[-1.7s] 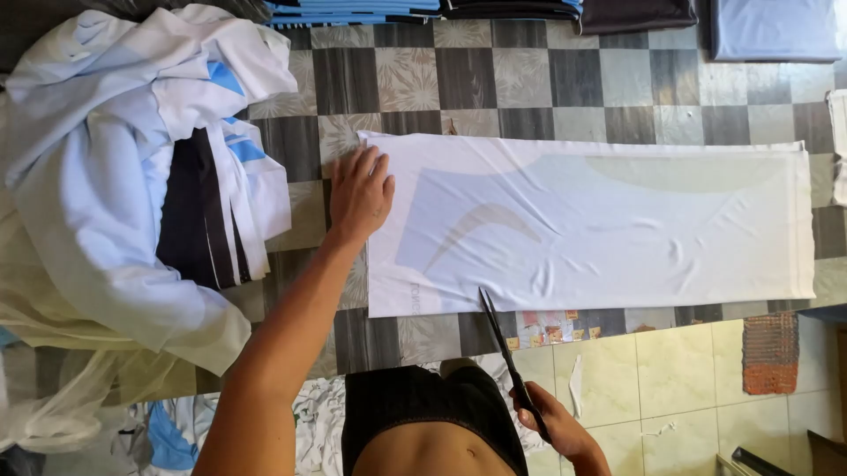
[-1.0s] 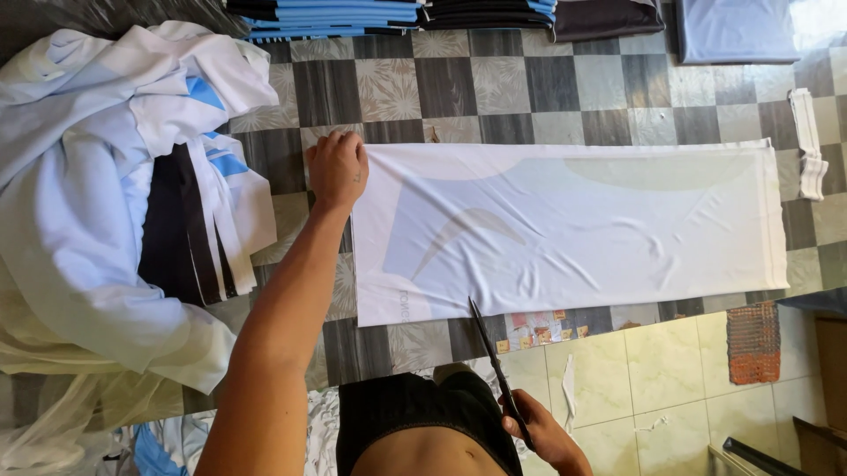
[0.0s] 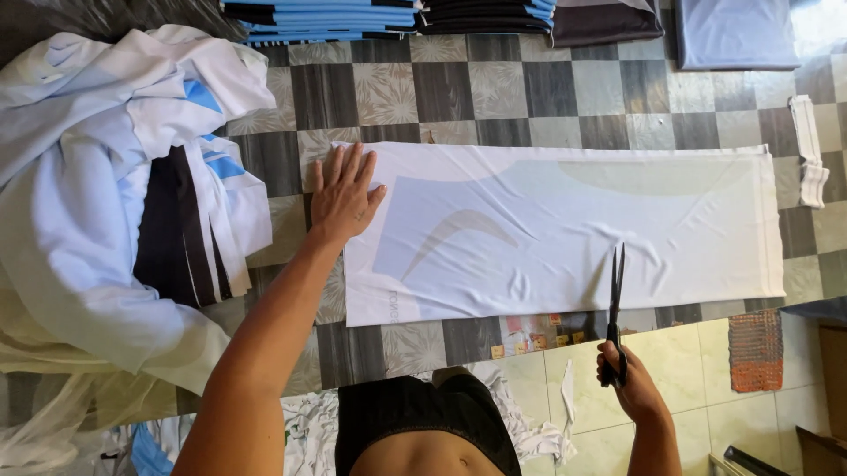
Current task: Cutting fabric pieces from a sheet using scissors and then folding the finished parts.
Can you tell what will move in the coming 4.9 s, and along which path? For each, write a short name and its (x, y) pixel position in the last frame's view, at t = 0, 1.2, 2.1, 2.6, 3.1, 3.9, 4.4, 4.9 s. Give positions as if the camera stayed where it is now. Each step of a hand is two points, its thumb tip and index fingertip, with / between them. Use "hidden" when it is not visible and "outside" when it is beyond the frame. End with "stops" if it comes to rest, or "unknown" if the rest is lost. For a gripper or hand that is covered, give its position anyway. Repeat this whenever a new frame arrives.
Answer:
black scissors: (614, 324) (447, 380) (422, 369) (422, 366) (431, 368) (436, 350) stops
left hand: (384, 187)/(373, 151) (376, 309)/(360, 272) (376, 312)/(355, 273) stops
right hand: (607, 342)/(596, 351) (451, 424)/(441, 406) (405, 399)/(415, 406) (408, 402)/(422, 409) (418, 406)/(433, 412) (431, 387)/(448, 394) (433, 378)/(447, 388) (435, 374)/(452, 382)

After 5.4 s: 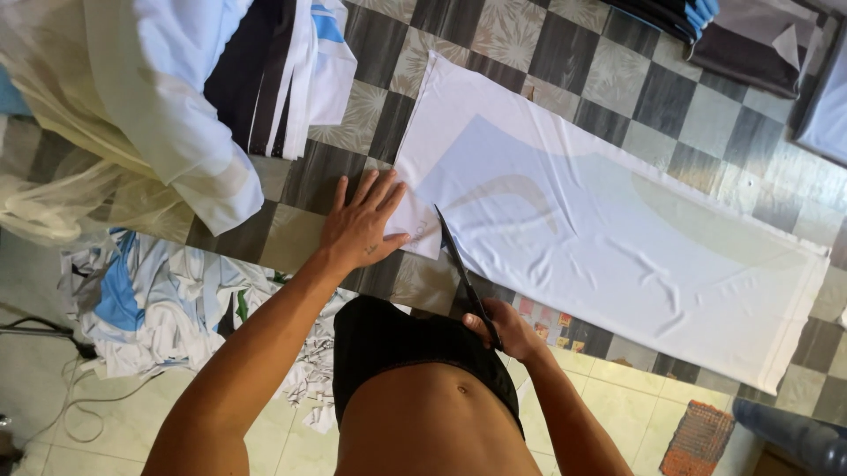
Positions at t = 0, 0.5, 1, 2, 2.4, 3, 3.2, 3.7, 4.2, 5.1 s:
black scissors: (467, 283) (471, 269) (470, 261) (479, 254) (478, 248) (479, 245) (476, 242) (467, 238) (457, 232) (446, 235)
small rounded white fabric scrap: hidden hidden hidden (413, 227) (413, 227) (413, 227) (413, 227) (409, 224) (405, 218) (372, 264)
left hand: (408, 237)/(403, 186) (407, 239)/(404, 186) (407, 242)/(404, 187) (407, 239)/(403, 184) (405, 241)/(402, 182) (405, 243)/(399, 179) (407, 244)/(397, 178) (408, 244)/(374, 168) (409, 243)/(365, 168) (370, 284)/(362, 271)
right hand: (456, 318)/(471, 328) (472, 302)/(484, 311) (471, 296)/(482, 307) (486, 294)/(505, 294) (483, 283)/(503, 283) (481, 275)/(502, 273) (477, 274)/(498, 272) (470, 270)/(494, 270) (457, 263)/(482, 264) (449, 264)/(470, 272)

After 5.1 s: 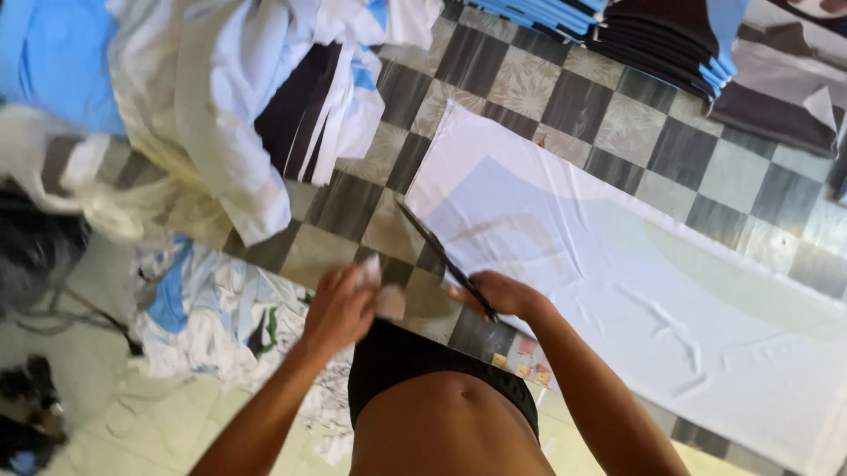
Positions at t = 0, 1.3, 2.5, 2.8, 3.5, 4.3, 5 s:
black scissors: (450, 266) (380, 253) (402, 231) (405, 227) (432, 201) (450, 182) (467, 166)
left hand: (376, 306)/(370, 294) (419, 202)/(430, 181) (415, 202)/(429, 181) (414, 201)/(428, 180) (415, 203)/(429, 180) (413, 198)/(429, 176) (414, 195)/(425, 177)
right hand: (449, 294)/(471, 305) (351, 251)/(344, 282) (374, 227)/(366, 258) (382, 221)/(374, 251) (404, 195)/(396, 228) (427, 175)/(421, 210) (446, 155)/(437, 192)

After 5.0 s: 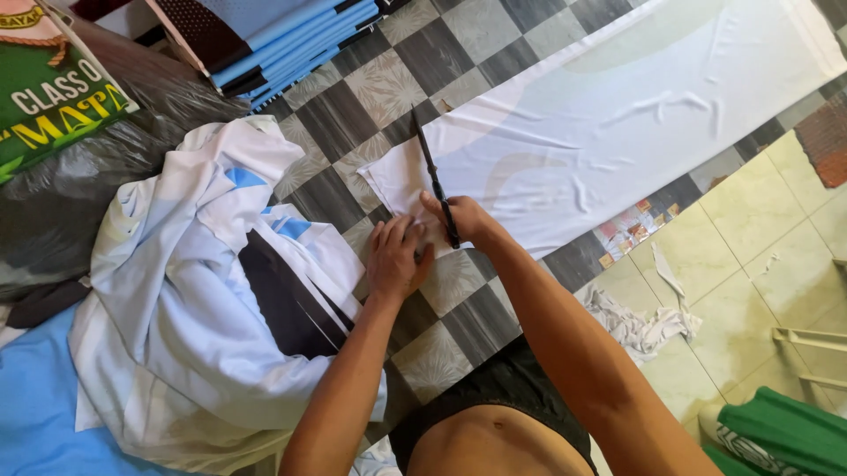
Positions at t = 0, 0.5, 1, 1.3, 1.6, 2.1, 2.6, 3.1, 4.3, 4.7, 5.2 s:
black scissors: (435, 182) (571, 181) (770, 195) (830, 182) (842, 148) (831, 135) (840, 131) (845, 120) (831, 96) (832, 81) (825, 76)
left hand: (431, 244)/(422, 225) (530, 207)/(516, 184) (529, 188)/(493, 162) (548, 167)/(509, 149) (597, 147)/(552, 144) (599, 148)/(558, 148) (607, 143)/(560, 147) stops
right hand: (416, 196)/(438, 223) (575, 209)/(583, 232) (776, 217)/(762, 234) (830, 203)/(833, 222) outside/(844, 183) outside/(846, 168) outside outside outside (846, 98)/(842, 120) (831, 96)/(842, 111)

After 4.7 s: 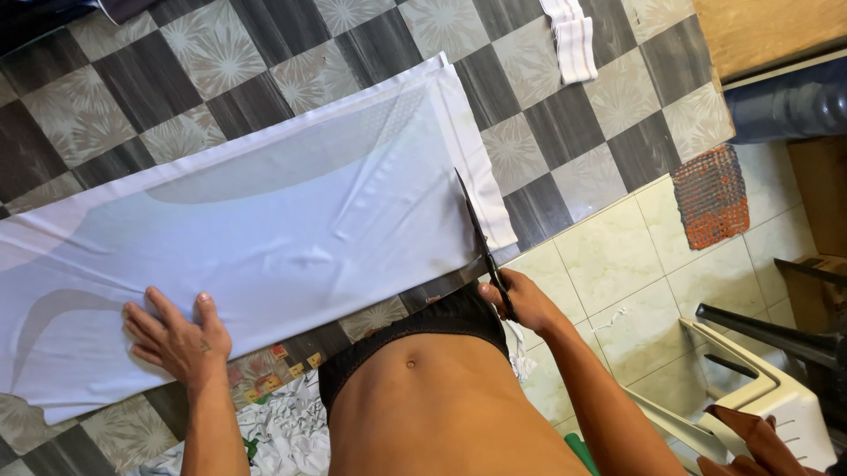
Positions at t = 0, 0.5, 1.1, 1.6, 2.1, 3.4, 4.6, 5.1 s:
black scissors: (486, 253) (483, 243) (477, 230) (473, 221) (461, 196) (453, 157) (444, 176) (442, 304)
white and pale blue printed fabric panel: (245, 247) (245, 247) (245, 247) (245, 247) (245, 247) (245, 247) (245, 247) (137, 253)
white fabric strip: hidden hidden (441, 150) (441, 150) (441, 150) (441, 150) (444, 130) (462, 123)
left hand: (201, 294)/(148, 291) (203, 294)/(149, 290) (202, 294)/(149, 290) (203, 295)/(150, 290) (201, 296)/(149, 292) (203, 294)/(151, 290) (171, 298)/(118, 291) (162, 258)/(103, 229)
right hand: (477, 283)/(493, 295) (473, 273)/(492, 286) (465, 260)/(491, 273) (463, 247)/(489, 264) (448, 218)/(473, 237) (440, 176)/(470, 198) (433, 212)/(452, 222) (435, 341)/(461, 335)

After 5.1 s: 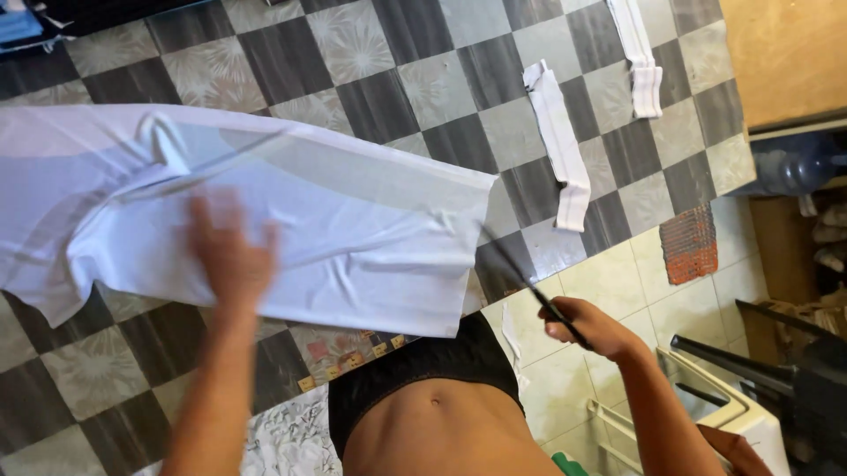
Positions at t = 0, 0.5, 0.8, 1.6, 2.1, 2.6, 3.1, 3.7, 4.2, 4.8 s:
black scissors: (536, 294) (585, 231) (576, 234) (555, 220) (558, 219) (553, 218) (546, 216) (533, 210) (525, 207) (517, 207)
white and pale blue printed fabric panel: (232, 222) (269, 222) (284, 235) (308, 247) stops
left hand: (274, 226)/(235, 190) (503, 251)/(489, 222) (500, 225)/(482, 198) (494, 223)/(469, 200) (494, 222)/(467, 199) (495, 223)/(465, 200) (495, 223)/(463, 201) (497, 222)/(478, 205) stops
right hand: (537, 325)/(547, 324) (602, 257)/(605, 259) (598, 261)/(599, 260) (576, 253)/(590, 241) (577, 250)/(593, 237) (571, 246)/(586, 237) (563, 245)/(577, 235) (546, 238)/(565, 227) (541, 236)/(561, 224) (532, 238)/(554, 228)

